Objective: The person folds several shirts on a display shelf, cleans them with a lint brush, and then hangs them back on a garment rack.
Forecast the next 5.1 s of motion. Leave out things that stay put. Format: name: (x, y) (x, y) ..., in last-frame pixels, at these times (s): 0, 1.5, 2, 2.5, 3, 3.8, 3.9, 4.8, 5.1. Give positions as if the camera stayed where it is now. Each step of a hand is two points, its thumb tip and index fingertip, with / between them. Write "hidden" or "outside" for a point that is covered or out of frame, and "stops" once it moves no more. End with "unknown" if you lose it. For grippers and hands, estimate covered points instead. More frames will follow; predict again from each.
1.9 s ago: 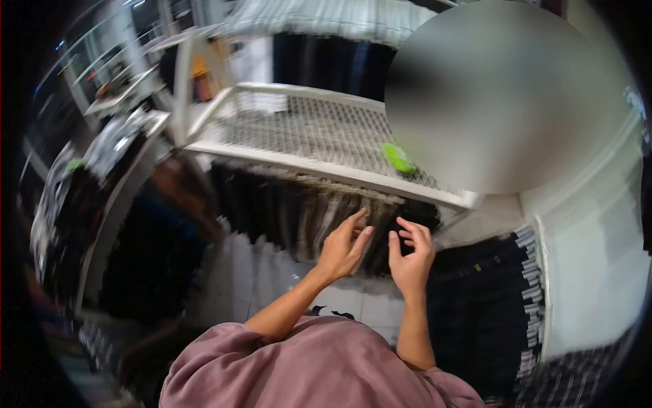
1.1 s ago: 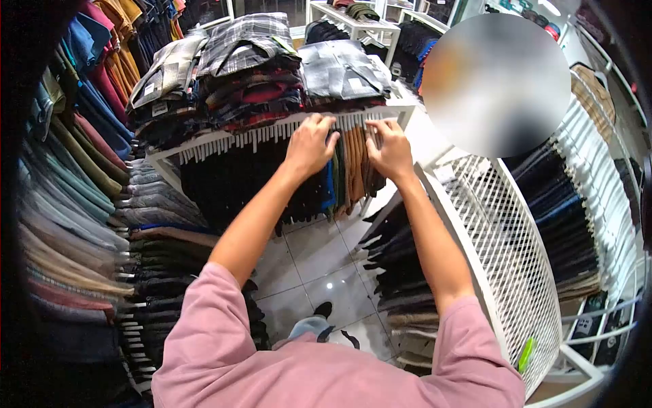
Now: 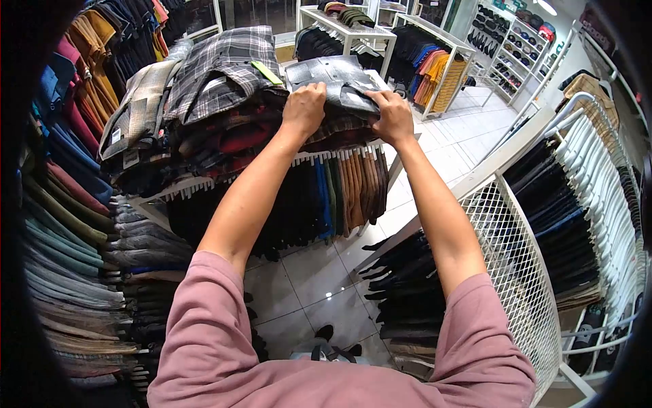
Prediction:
grey plaid button-up shirt: (334, 82) (345, 142) (349, 190) (464, 317) (514, 310) (513, 317) (511, 316) (489, 271) (495, 307)
left hand: (316, 98)/(319, 94) (319, 163)/(316, 158) (315, 197)/(314, 189) (442, 314)/(445, 297) (515, 282)/(513, 257) (490, 368)/(504, 357) (490, 365)/(503, 357) (460, 283)/(459, 267) (480, 291)/(482, 267)
right hand: (375, 117)/(368, 91) (393, 138)/(385, 142) (393, 188)/(396, 174) (490, 340)/(493, 326) (530, 336)/(535, 334) (513, 392)/(524, 393) (517, 384)/(528, 385) (507, 307)/(519, 306) (487, 351)/(506, 343)

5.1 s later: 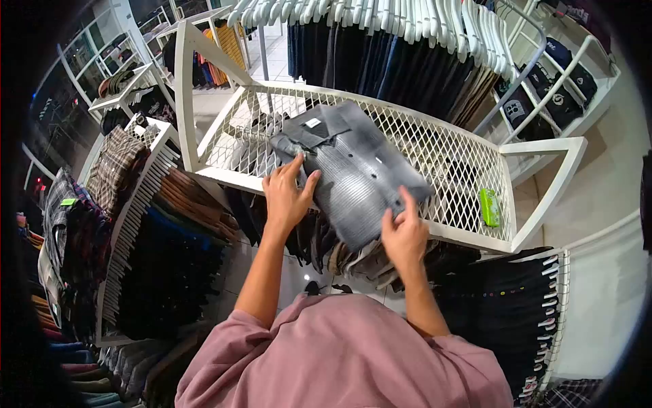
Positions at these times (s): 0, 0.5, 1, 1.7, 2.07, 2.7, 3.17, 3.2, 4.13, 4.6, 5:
grey plaid button-up shirt: (351, 171) (357, 171) (358, 177) (373, 138) (376, 116) (376, 115) (373, 143) (373, 143) (364, 173) (359, 180) (366, 162)
left hand: (316, 175)/(299, 157) (314, 160)/(300, 136) (340, 132)/(335, 135) (328, 172)/(312, 129) (343, 93)/(335, 75) (336, 104)/(321, 109) (329, 128)/(316, 133) (328, 134)/(315, 138) (308, 155)/(312, 165) (341, 117)/(324, 127) (353, 93)/(345, 82)
right hand: (389, 213)/(402, 189) (397, 177)/(412, 174) (401, 152)/(398, 153) (408, 184)/(424, 176) (418, 114)/(431, 106) (415, 128)/(421, 138) (408, 155)/(420, 157) (405, 161)/(419, 163) (422, 190)/(410, 186) (398, 137)/(420, 141) (412, 111)/(427, 109)

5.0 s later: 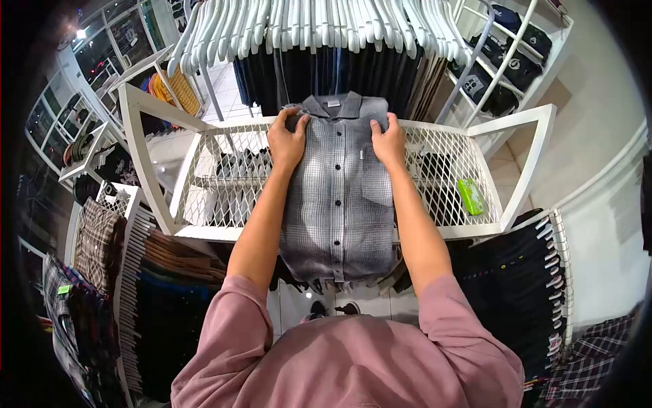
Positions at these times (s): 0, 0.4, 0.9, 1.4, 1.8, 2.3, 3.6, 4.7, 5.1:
grey plaid button-up shirt: (337, 186) (342, 192) (342, 191) (337, 190) (338, 190) (341, 192) (349, 199) (359, 195) (342, 197)
left hand: (308, 120)/(298, 109) (364, 146)/(356, 141) (299, 145)/(286, 145) (270, 120)/(264, 125) (282, 149)/(265, 150) (274, 242)/(259, 254) (311, 273)/(297, 252) (331, 148)/(317, 133) (273, 124)/(266, 116)
right hand: (372, 121)/(387, 115) (384, 150)/(387, 150) (378, 151)/(382, 152) (418, 117)/(421, 122) (429, 120)/(436, 119) (392, 197)/(386, 200) (285, 139)/(290, 137) (367, 133)/(367, 140) (361, 136)/(368, 140)

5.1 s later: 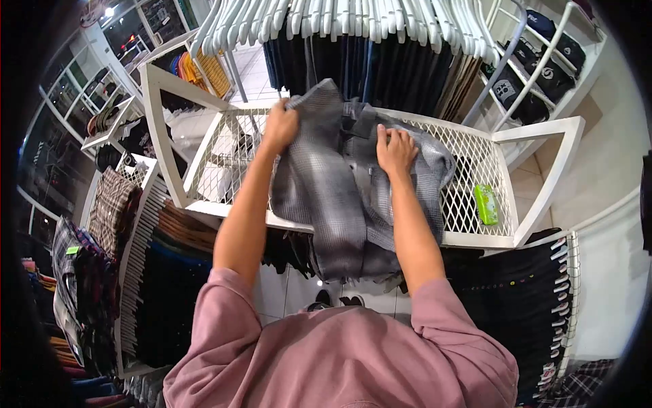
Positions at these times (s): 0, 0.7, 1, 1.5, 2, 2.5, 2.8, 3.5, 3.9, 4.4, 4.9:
grey plaid button-up shirt: (354, 189) (332, 191) (340, 194) (342, 203) (350, 182) (352, 174) (353, 173) (346, 171) (346, 175) (348, 176) (345, 183)
left hand: (291, 109)/(285, 100) (243, 202)/(224, 201) (241, 204)/(238, 208) (245, 192)/(253, 190) (258, 116)/(265, 120) (278, 111)/(273, 118) (284, 98)/(283, 103) (276, 121)/(259, 120) (280, 113)/(264, 117) (255, 164)/(248, 169) (256, 158)/(246, 157)
right hand: (379, 128)/(387, 133) (434, 201)/(444, 202) (437, 206)/(443, 206) (458, 167)/(461, 155) (452, 126)/(461, 105) (438, 135)/(446, 128) (438, 127)/(445, 119) (427, 143)/(443, 138) (429, 138)/(445, 138) (452, 193)/(459, 195) (444, 200)/(455, 199)

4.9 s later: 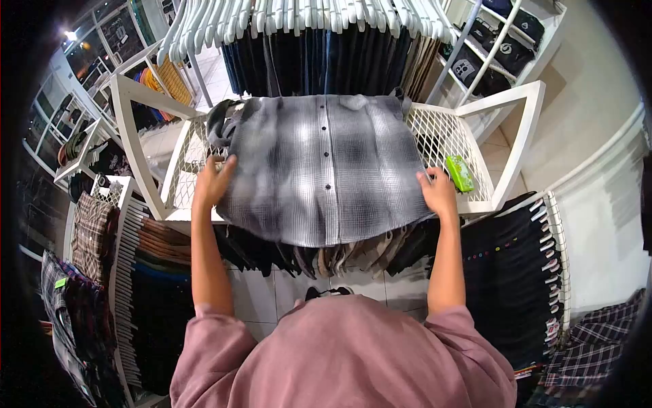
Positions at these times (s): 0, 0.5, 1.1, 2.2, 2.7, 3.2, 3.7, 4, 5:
grey plaid button-up shirt: (322, 166) (320, 173) (496, 167) stops
white hanger with red label: hidden hidden hidden hidden hidden hidden hidden (630, 231) (406, 236)
left hand: (230, 158)/(219, 159) (208, 188)/(200, 180) (218, 224)/(203, 215) (593, 272)/(600, 257) unknown
right hand: (418, 174)/(429, 173) (440, 192)/(443, 183) (434, 222)/(446, 209) (621, 257)/(623, 251) unknown

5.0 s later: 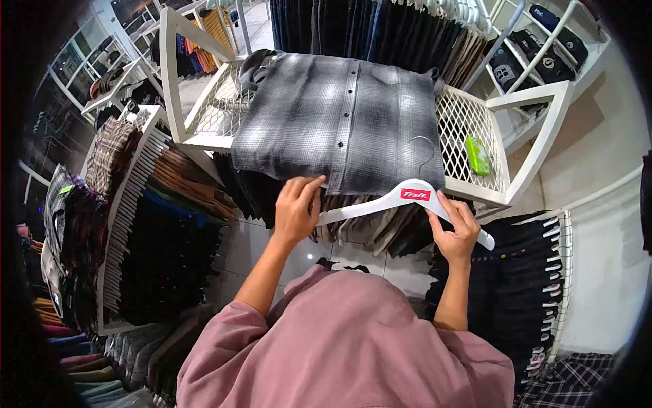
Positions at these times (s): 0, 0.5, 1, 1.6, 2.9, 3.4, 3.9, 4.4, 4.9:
white hanger with red label: (413, 196) (399, 201) (372, 223) (421, 188) hidden hidden hidden hidden hidden
left hand: (320, 194)/(323, 177) (326, 187)/(348, 179) (326, 160)/(338, 143) (319, 161)/(339, 150) (303, 133)/(299, 121) (315, 136)/(306, 131) (309, 136)/(303, 120) (307, 121)/(302, 116) (307, 123)/(306, 108)
right hand: (432, 212)/(441, 192) (418, 218)/(424, 200) (397, 236)/(396, 218) (411, 183)/(430, 174) (455, 202)/(456, 185) (378, 151)/(388, 154) (383, 145)/(394, 136) (426, 166)/(434, 159) (432, 153)/(437, 162)

